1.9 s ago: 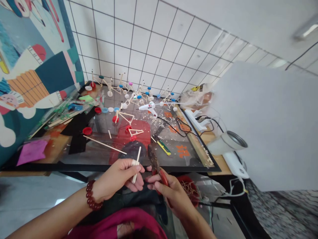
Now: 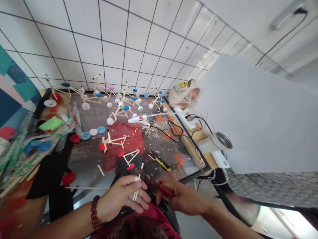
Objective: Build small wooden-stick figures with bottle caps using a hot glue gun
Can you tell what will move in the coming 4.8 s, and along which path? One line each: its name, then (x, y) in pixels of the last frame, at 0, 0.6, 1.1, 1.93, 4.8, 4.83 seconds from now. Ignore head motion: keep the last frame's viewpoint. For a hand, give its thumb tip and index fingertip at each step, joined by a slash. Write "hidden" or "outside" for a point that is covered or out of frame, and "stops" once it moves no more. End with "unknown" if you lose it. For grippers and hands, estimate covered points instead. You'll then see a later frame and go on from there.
red-handled pliers: (157, 186) (151, 188) (148, 190) (151, 190) (158, 166) (158, 165)
small bunch of wooden sticks: (138, 183) (135, 189) (134, 190) (133, 191) hidden hidden
left hand: (146, 181)/(146, 189) (145, 183)/(144, 191) (143, 185)/(143, 192) (139, 177)/(142, 192) (103, 105)/(98, 107) (103, 105)/(98, 107)
right hand: (176, 209)/(158, 207) (169, 201)/(159, 204) (168, 199)/(155, 200) (160, 197)/(154, 190) (151, 178)/(154, 166) (151, 178)/(154, 166)

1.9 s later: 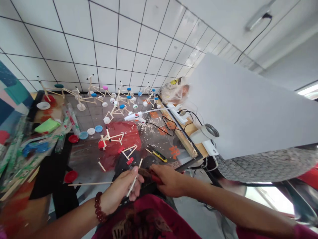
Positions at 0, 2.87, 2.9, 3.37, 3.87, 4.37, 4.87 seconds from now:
red-handled pliers: (151, 176) (156, 157) (155, 156) (155, 156) (172, 144) (176, 146) (176, 146)
small bunch of wooden sticks: (134, 181) hidden hidden hidden (136, 168) (140, 173) (132, 167)
left hand: (139, 167)/(143, 181) (99, 106)/(94, 108) (98, 105)/(93, 108) (97, 107)/(90, 108) (129, 179)/(123, 182) (150, 164)/(143, 167) (132, 155)/(136, 151)
right hand: (159, 185)/(153, 179) (149, 171)/(152, 160) (150, 171)/(152, 160) (149, 170)/(153, 158) (165, 151)/(171, 147) (162, 152)/(160, 149) (148, 162)/(145, 157)

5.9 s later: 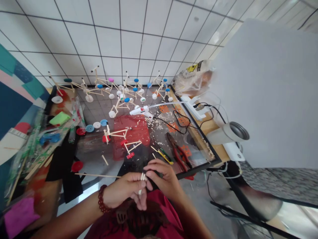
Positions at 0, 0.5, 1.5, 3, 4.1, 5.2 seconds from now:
small bunch of wooden sticks: (142, 183) (105, 165) (139, 178) (133, 192) (144, 184) (143, 186)
left hand: (147, 182)/(149, 191) (99, 163)/(103, 165) (145, 176)/(148, 180) (140, 190)/(148, 193) (147, 183)/(153, 184) (145, 182)/(146, 182)
right hand: (148, 172)/(144, 171) (145, 176)/(141, 178) (142, 167)/(139, 170) (136, 205)/(134, 184) (154, 191)/(155, 170) (142, 199)/(141, 177)

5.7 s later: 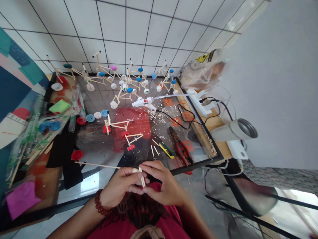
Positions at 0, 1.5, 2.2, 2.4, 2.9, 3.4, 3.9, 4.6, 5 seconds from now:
red-handled pliers: (180, 146) (180, 146) (180, 146) (180, 146) (180, 146) (179, 142) (169, 171) (159, 172) (159, 173)
small bunch of wooden sticks: (142, 177) (142, 175) (142, 175) (143, 166) (145, 170) (142, 163) (141, 166) stops
left hand: (145, 173)/(147, 176) (143, 171)/(146, 174) (139, 178)/(143, 177) (146, 172)/(145, 183) (152, 172)/(151, 180) (147, 163)/(152, 171) (147, 167)/(150, 176) (149, 169)/(151, 177) (150, 170)/(153, 176)
right hand: (145, 187)/(138, 167) (144, 197)/(142, 164) (147, 177)/(150, 179) (149, 171)/(146, 164) (144, 164)/(143, 170) (182, 152)/(183, 155) (176, 192)/(163, 175) (168, 198)/(157, 184) (168, 201)/(159, 188)

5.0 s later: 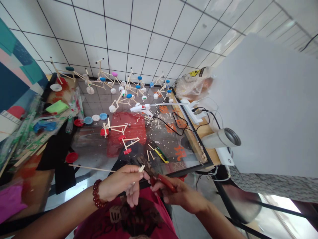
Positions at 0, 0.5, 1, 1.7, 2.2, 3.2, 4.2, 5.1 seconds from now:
red-handled pliers: (155, 177) (156, 178) (157, 176) (158, 174) (152, 171) (145, 152) (165, 141) (170, 145)
small bunch of wooden sticks: (140, 171) (140, 172) (141, 167) (143, 165) (137, 166) (129, 152) (136, 161) (138, 160)
left hand: (147, 173)/(149, 180) (146, 174)/(149, 180) (148, 169)/(149, 174) (148, 166)/(149, 173) (141, 166)/(143, 175) (135, 153)/(138, 158) (141, 161)/(145, 163) (140, 164)/(140, 172)

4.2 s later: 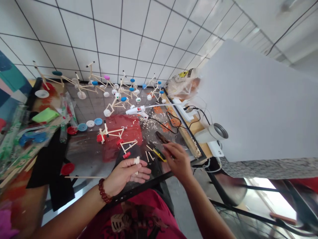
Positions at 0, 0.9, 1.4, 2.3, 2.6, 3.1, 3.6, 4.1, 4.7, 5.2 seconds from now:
red-handled pliers: (164, 141) (169, 145) (169, 145) (164, 150) (156, 171) (157, 173) (157, 175) stops
left hand: (143, 164)/(146, 165) (142, 167)/(143, 175) (146, 167)/(148, 171) (144, 163)/(144, 161) (145, 164)/(144, 165) (144, 165)/(143, 169) (143, 164)/(145, 168) (143, 163)/(145, 167) (143, 163)/(145, 169) (143, 163)/(144, 170)
right hand: (164, 150)/(162, 145) (146, 163)/(142, 164) (149, 160)/(146, 158) (167, 166)/(162, 166) (167, 197)/(153, 177) (172, 199)/(153, 181) (172, 200)/(152, 177) (172, 201)/(153, 182) (172, 201)/(152, 185) (160, 195)/(156, 190)

